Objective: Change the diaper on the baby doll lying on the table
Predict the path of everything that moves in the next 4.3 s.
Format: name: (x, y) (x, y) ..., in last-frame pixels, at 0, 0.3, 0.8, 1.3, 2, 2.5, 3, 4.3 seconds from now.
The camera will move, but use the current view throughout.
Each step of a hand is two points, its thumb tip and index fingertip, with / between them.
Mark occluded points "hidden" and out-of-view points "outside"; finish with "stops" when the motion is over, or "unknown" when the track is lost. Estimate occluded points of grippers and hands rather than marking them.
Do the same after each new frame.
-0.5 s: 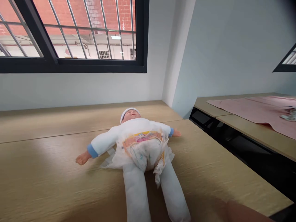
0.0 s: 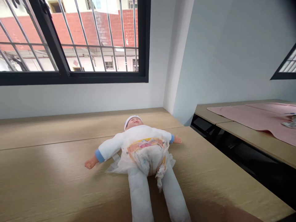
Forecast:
white diaper with colorful print: (147, 155) (147, 155) (138, 151) (134, 151) (130, 151) (129, 152) (129, 152) (137, 152)

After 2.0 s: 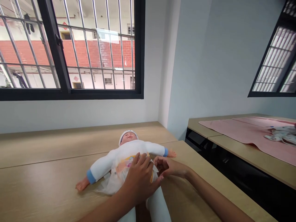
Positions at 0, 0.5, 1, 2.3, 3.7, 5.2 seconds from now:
white diaper with colorful print: (126, 170) (125, 171) (125, 171) (133, 171) (133, 171) (137, 175)
left hand: (161, 177)/(155, 170) (161, 177)/(156, 167) (161, 176)/(155, 170) (170, 188)/(164, 175) (176, 205)/(163, 175) (176, 200)/(165, 184)
right hand: (162, 179)/(156, 167) (159, 179)/(152, 162) (156, 169)/(150, 156) (161, 158)/(159, 151) (161, 157)/(162, 155) (142, 159)/(140, 158)

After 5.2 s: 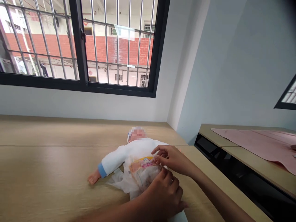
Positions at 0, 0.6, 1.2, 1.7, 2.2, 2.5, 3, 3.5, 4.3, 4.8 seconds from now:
white diaper with colorful print: (143, 172) (147, 164) (149, 173) (147, 166) (151, 166) (152, 170) (151, 170) (151, 172) (153, 177) (153, 180)
left hand: (189, 207)/(177, 188) (171, 195)/(169, 178) (123, 189)/(122, 181) (128, 173)/(128, 177) (133, 167)/(131, 165) (132, 166)/(130, 164) (122, 174)/(124, 171) (138, 159)/(136, 162) (145, 163)/(139, 166) (151, 165)/(143, 165)
right hand: (155, 158)/(152, 157) (169, 147)/(162, 141) (163, 162)/(158, 154) (132, 197)/(126, 203) (128, 196)/(129, 200) (125, 195)/(124, 185) (124, 195)/(116, 180) (146, 156)/(135, 156) (149, 175)/(143, 161) (147, 177)/(147, 162)

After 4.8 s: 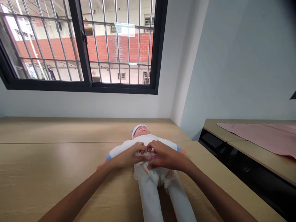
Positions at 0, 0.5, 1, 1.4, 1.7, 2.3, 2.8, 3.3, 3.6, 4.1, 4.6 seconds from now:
white diaper with colorful print: (155, 170) (154, 169) (155, 168) (153, 169) (154, 169) (149, 168) (150, 169) (150, 172) stops
left hand: (152, 157)/(145, 157) (151, 158)/(141, 152) (151, 154)/(148, 154) (148, 154)/(146, 156) (149, 156)/(148, 157) (145, 154)/(143, 154) (149, 153)/(146, 152) (148, 153)/(146, 152) (149, 152)/(146, 151) stops
right hand: (149, 168)/(149, 154) (150, 165)/(148, 154) (157, 154)/(156, 156) (152, 153)/(152, 154) (153, 156)/(150, 152) (152, 152)/(152, 147) (153, 153)/(155, 146) (154, 154)/(155, 145) (153, 153)/(155, 147) (153, 156)/(156, 147) (156, 156)/(156, 147)

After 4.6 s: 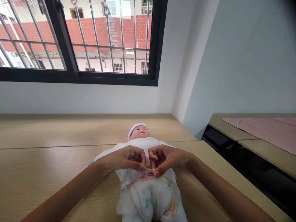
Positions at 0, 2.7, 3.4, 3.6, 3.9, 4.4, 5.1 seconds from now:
left hand: (148, 170)/(142, 169) (131, 124)/(131, 126) (135, 129)/(135, 130) (135, 130)/(134, 130) (135, 130)/(134, 130) (134, 133)/(129, 133) (134, 134)/(130, 134)
right hand: (158, 180)/(158, 161) (151, 127)/(149, 129) (150, 128)/(149, 129) (150, 129)/(149, 129) (152, 130)/(150, 130) (150, 130)/(151, 131) (150, 134)/(150, 132)

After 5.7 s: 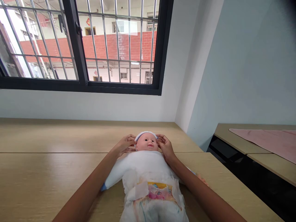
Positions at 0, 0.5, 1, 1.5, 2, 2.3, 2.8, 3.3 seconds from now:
left hand: (139, 143)/(137, 141) (140, 142)/(137, 142) (140, 139)/(140, 140) (140, 141)/(139, 137) (137, 143)/(136, 143) (137, 143)/(135, 144) (139, 139)/(141, 138) (142, 138)/(145, 136)

